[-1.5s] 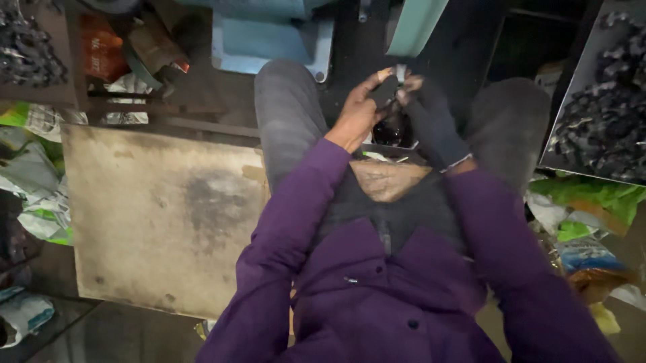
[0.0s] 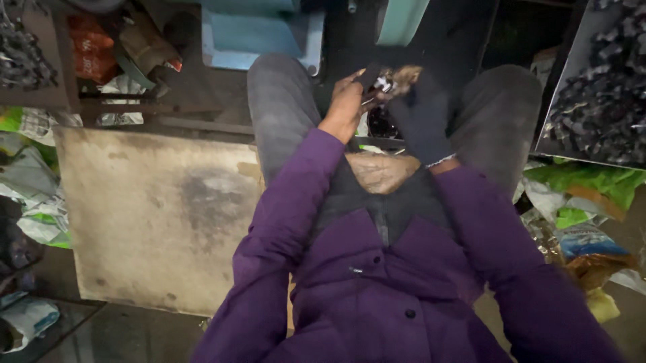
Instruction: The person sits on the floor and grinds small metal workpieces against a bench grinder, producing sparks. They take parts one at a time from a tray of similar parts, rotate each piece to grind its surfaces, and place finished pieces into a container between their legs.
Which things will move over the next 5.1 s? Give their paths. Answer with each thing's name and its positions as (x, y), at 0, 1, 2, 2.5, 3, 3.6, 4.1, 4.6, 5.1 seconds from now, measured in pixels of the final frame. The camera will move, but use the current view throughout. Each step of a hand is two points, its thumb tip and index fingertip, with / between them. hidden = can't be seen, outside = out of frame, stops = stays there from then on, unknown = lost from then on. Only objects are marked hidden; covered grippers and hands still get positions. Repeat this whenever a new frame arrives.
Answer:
small metal workpiece: (384, 84) (467, 67) hidden hidden hidden hidden hidden hidden hidden
small metal workpiece: hidden hidden hidden (383, 86) (397, 61) (392, 58) (382, 83) (395, 67) (385, 57)
left hand: (367, 83)/(381, 70) (376, 132)/(387, 112) (389, 97)/(397, 81) (371, 83)/(370, 65) (374, 93)/(382, 67) (378, 65)/(393, 57) (370, 78)/(373, 61) (380, 92)/(390, 59) (375, 69)/(385, 55)
right hand: (389, 98)/(400, 82) (471, 67)/(477, 46) (489, 39)/(496, 28) (383, 101)/(382, 108) (394, 76)/(389, 75) (400, 55)/(396, 67) (390, 83)/(384, 81) (397, 76)/(394, 75) (382, 76)/(380, 80)

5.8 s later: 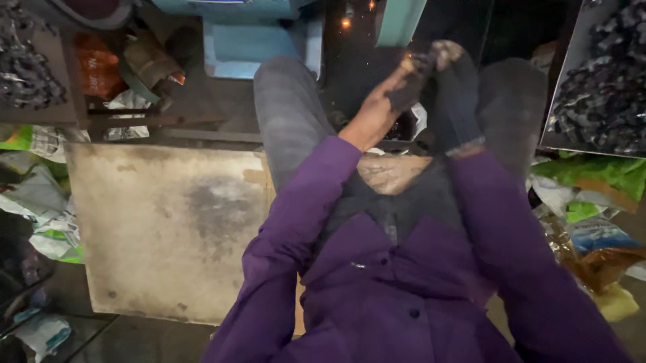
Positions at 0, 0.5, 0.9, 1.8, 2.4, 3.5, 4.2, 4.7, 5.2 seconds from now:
small metal workpiece: (424, 58) (432, 95) hidden hidden hidden hidden hidden hidden hidden
left hand: (402, 95)/(410, 66) (394, 110)/(406, 75) (380, 181)/(407, 136) (376, 148)/(399, 123) (354, 147)/(369, 119) (356, 153)/(375, 126) (357, 150)/(372, 124) (372, 139)/(386, 114) (404, 95)/(415, 83)
right hand: (444, 53)/(438, 43) (435, 103)/(440, 86) (456, 103)/(434, 87) (595, 29)/outside (596, 43)/(618, 26) outside outside outside (549, 29)/(527, 25)

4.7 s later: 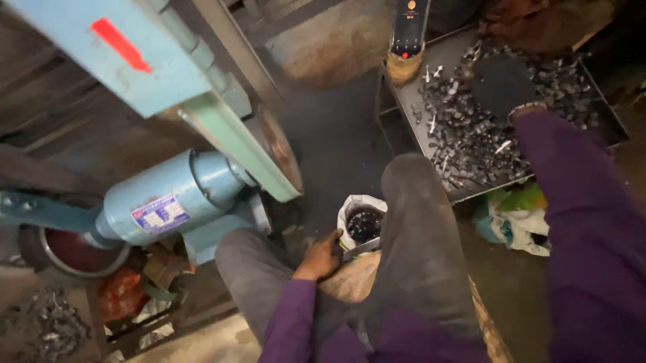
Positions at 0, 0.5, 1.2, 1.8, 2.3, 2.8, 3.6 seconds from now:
small metal workpiece: hidden (367, 157) (303, 213) (312, 205) (316, 198) (309, 200) (320, 189)
left hand: (338, 254)/(340, 229) (335, 214)/(340, 202) (307, 210)/(303, 200) (313, 222)/(313, 207) (316, 221)/(310, 202) (307, 208)/(314, 199) (325, 212)/(322, 194)
right hand: (464, 75)/(474, 71) (376, 146)/(367, 147) (319, 228)/(317, 231) (312, 215)/(312, 222) (314, 210)/(312, 201) (312, 201)/(307, 208) (323, 189)/(320, 196)

